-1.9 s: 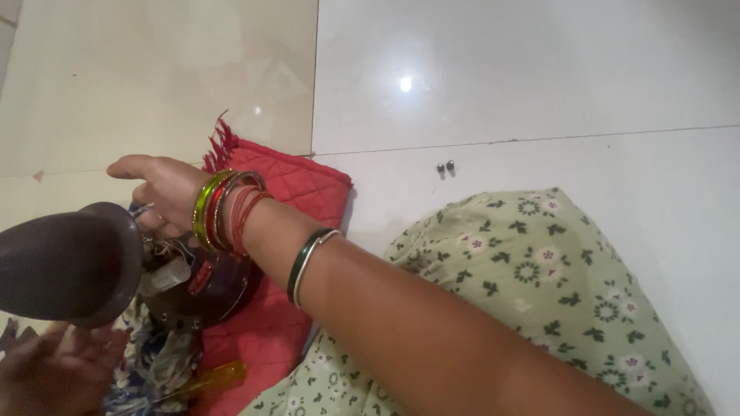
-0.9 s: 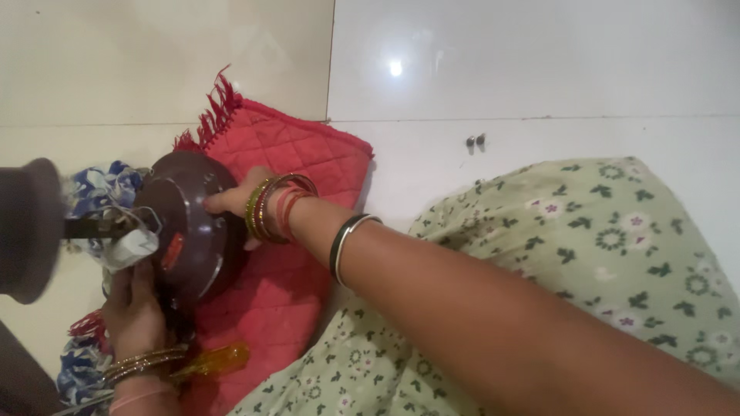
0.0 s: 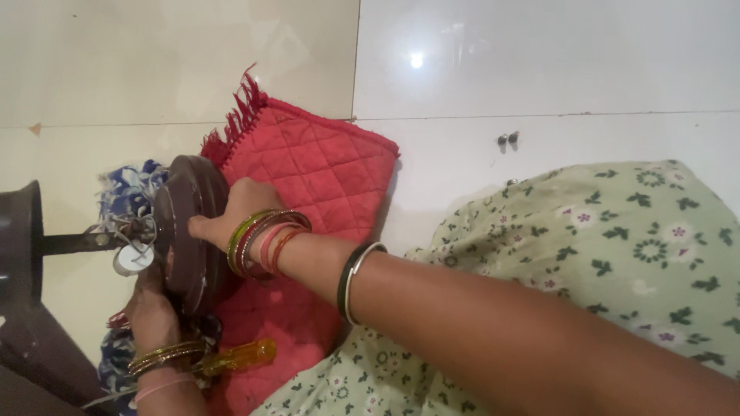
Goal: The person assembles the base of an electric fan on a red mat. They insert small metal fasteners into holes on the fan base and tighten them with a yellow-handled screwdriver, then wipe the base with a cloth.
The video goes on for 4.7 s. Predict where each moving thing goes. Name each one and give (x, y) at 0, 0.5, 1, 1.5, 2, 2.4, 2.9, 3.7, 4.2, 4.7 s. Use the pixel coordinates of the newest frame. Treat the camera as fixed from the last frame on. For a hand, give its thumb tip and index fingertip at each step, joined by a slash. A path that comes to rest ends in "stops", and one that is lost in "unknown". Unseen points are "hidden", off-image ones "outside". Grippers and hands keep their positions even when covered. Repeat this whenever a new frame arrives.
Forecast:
dark brown fan motor with rod and canopies: (176, 237) (183, 237) (181, 238) (183, 240) (179, 240) (181, 242) (175, 241) (175, 233) (193, 234) (199, 236)
left hand: (144, 267)/(161, 260) (113, 274)/(102, 260) (110, 258)/(109, 247) (101, 254)/(102, 247) (102, 261)/(89, 246) (91, 247)/(99, 248) (91, 237)/(68, 243) (121, 275)/(131, 267) (151, 273)/(157, 274) (180, 289)/(168, 280)
right hand: (193, 228)/(237, 218) (201, 228)/(244, 221) (201, 227)/(243, 218) (201, 228)/(243, 221) (203, 226)/(245, 219) (204, 225)/(245, 219) (209, 223)/(245, 222) (227, 208)/(257, 208) (259, 209)/(287, 216) (245, 189)/(247, 179)

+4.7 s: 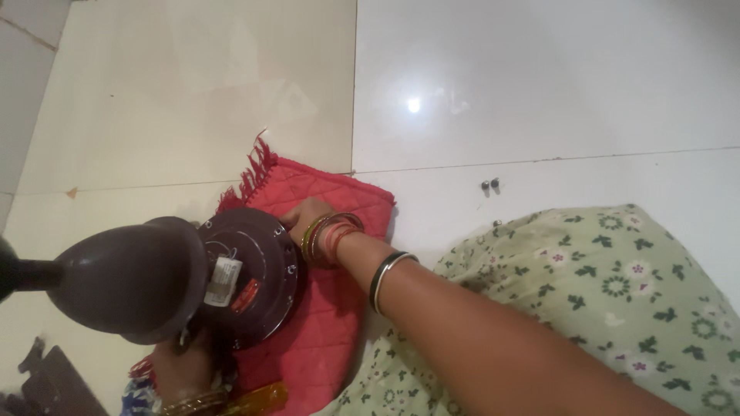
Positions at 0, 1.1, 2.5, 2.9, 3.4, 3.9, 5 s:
left hand: (206, 331)/(193, 323) (249, 302)/(196, 290) (274, 293)/(197, 271) (272, 296)/(193, 268) (271, 303)/(213, 276) (233, 296)/(212, 276) (199, 301)/(212, 279)
right hand: (278, 236)/(278, 226) (282, 224)/(283, 232) (290, 227)/(295, 243) (291, 229)/(297, 243) (292, 228)/(295, 245) (278, 228)/(291, 252) (248, 263)/(290, 257)

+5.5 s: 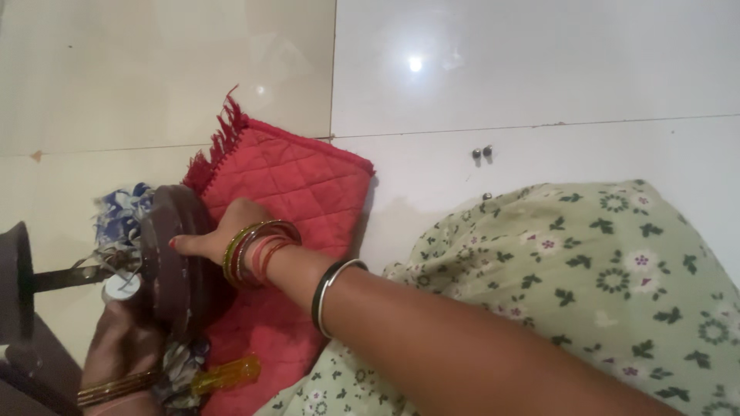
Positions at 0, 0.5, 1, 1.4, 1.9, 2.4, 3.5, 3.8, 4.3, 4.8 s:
dark brown fan motor with rod and canopies: (164, 263) (159, 269) (174, 261) (167, 264) (180, 259) (196, 238) (175, 255) stops
left hand: (117, 299)/(135, 268) (149, 289)/(142, 272) (175, 289)/(157, 277) (119, 318)/(102, 289) (152, 302)/(143, 284) (170, 275)/(152, 261) (387, 213)/(367, 177) (465, 183)/(443, 126) (448, 143)/(450, 148) (412, 167)/(411, 155)
right hand: (176, 248)/(233, 240) (186, 246)/(232, 251) (233, 247)/(266, 242) (262, 229)/(263, 237) (268, 235)/(231, 205) (297, 244)/(258, 196) (468, 72)/(437, 36) (475, 39)/outside (448, 62)/(431, 28) (417, 70)/(401, 45)

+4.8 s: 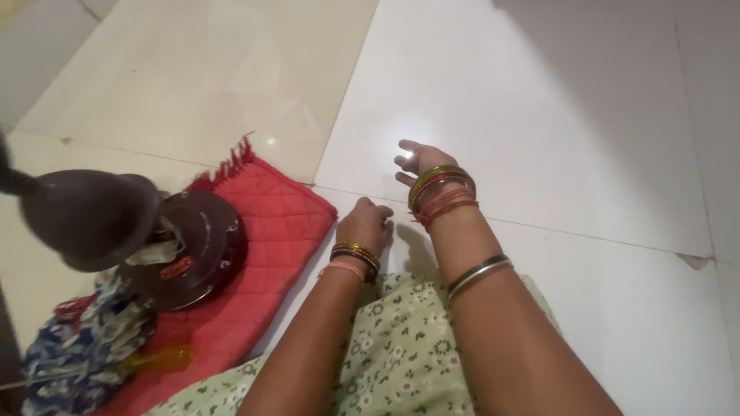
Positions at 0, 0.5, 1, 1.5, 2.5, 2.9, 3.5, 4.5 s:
small metal screw: (409, 251) (409, 251) (409, 251) hidden hidden hidden (258, 217) (260, 216)
left hand: (389, 224)/(390, 215) (377, 226)/(373, 214) (346, 246)/(346, 227) (361, 196)/(366, 198) (239, 235)/(238, 227) (245, 235)/(243, 226) (247, 233)/(234, 212) (249, 233)/(249, 223)
right hand: (409, 160)/(401, 139) (417, 168)/(409, 167) (422, 164)/(410, 155) (404, 169)/(397, 156) (289, 222)/(276, 231) (293, 222)/(276, 233) (262, 228)/(260, 230) (261, 230)/(260, 223)

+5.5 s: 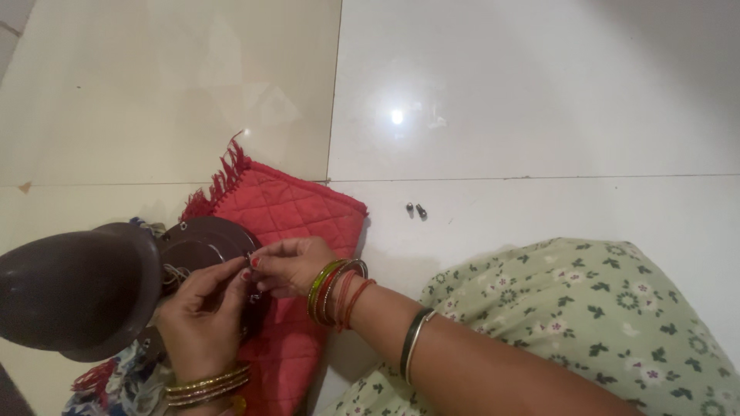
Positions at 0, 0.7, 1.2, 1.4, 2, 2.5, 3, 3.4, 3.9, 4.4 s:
small metal screw: (249, 261) (257, 273) (238, 275) (237, 273) (240, 269) hidden hidden hidden hidden hidden
left hand: (241, 277)/(234, 263) (254, 281)/(251, 272) (232, 282)/(226, 272) (230, 278)/(225, 268) (230, 273)/(231, 265) (245, 275)/(243, 270) (256, 278)/(256, 273) (257, 285)/(264, 272) (264, 273)/(253, 274) (260, 286)/(261, 265)
right hand: (257, 261)/(257, 259) (279, 256)/(270, 261) (278, 260)/(268, 266) (282, 271)/(267, 265) (282, 275)/(266, 263) stops

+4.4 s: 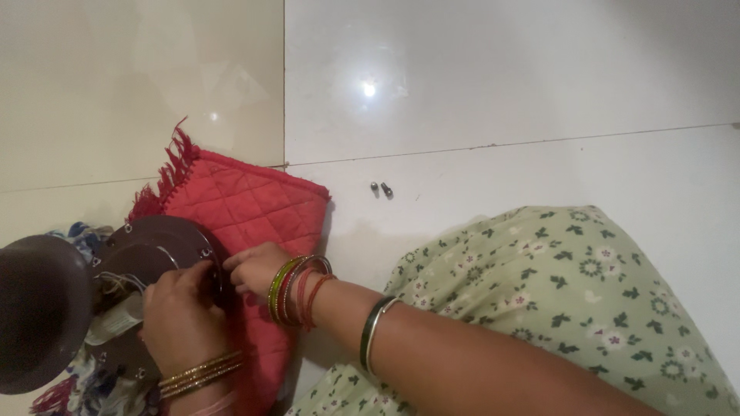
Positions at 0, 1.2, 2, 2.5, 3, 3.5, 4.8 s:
left hand: (209, 286)/(209, 264) (214, 272)/(204, 279) (219, 285)/(216, 264) (211, 275)/(207, 267) (208, 268)/(201, 275) (203, 273)/(199, 264) (209, 270)/(198, 279)

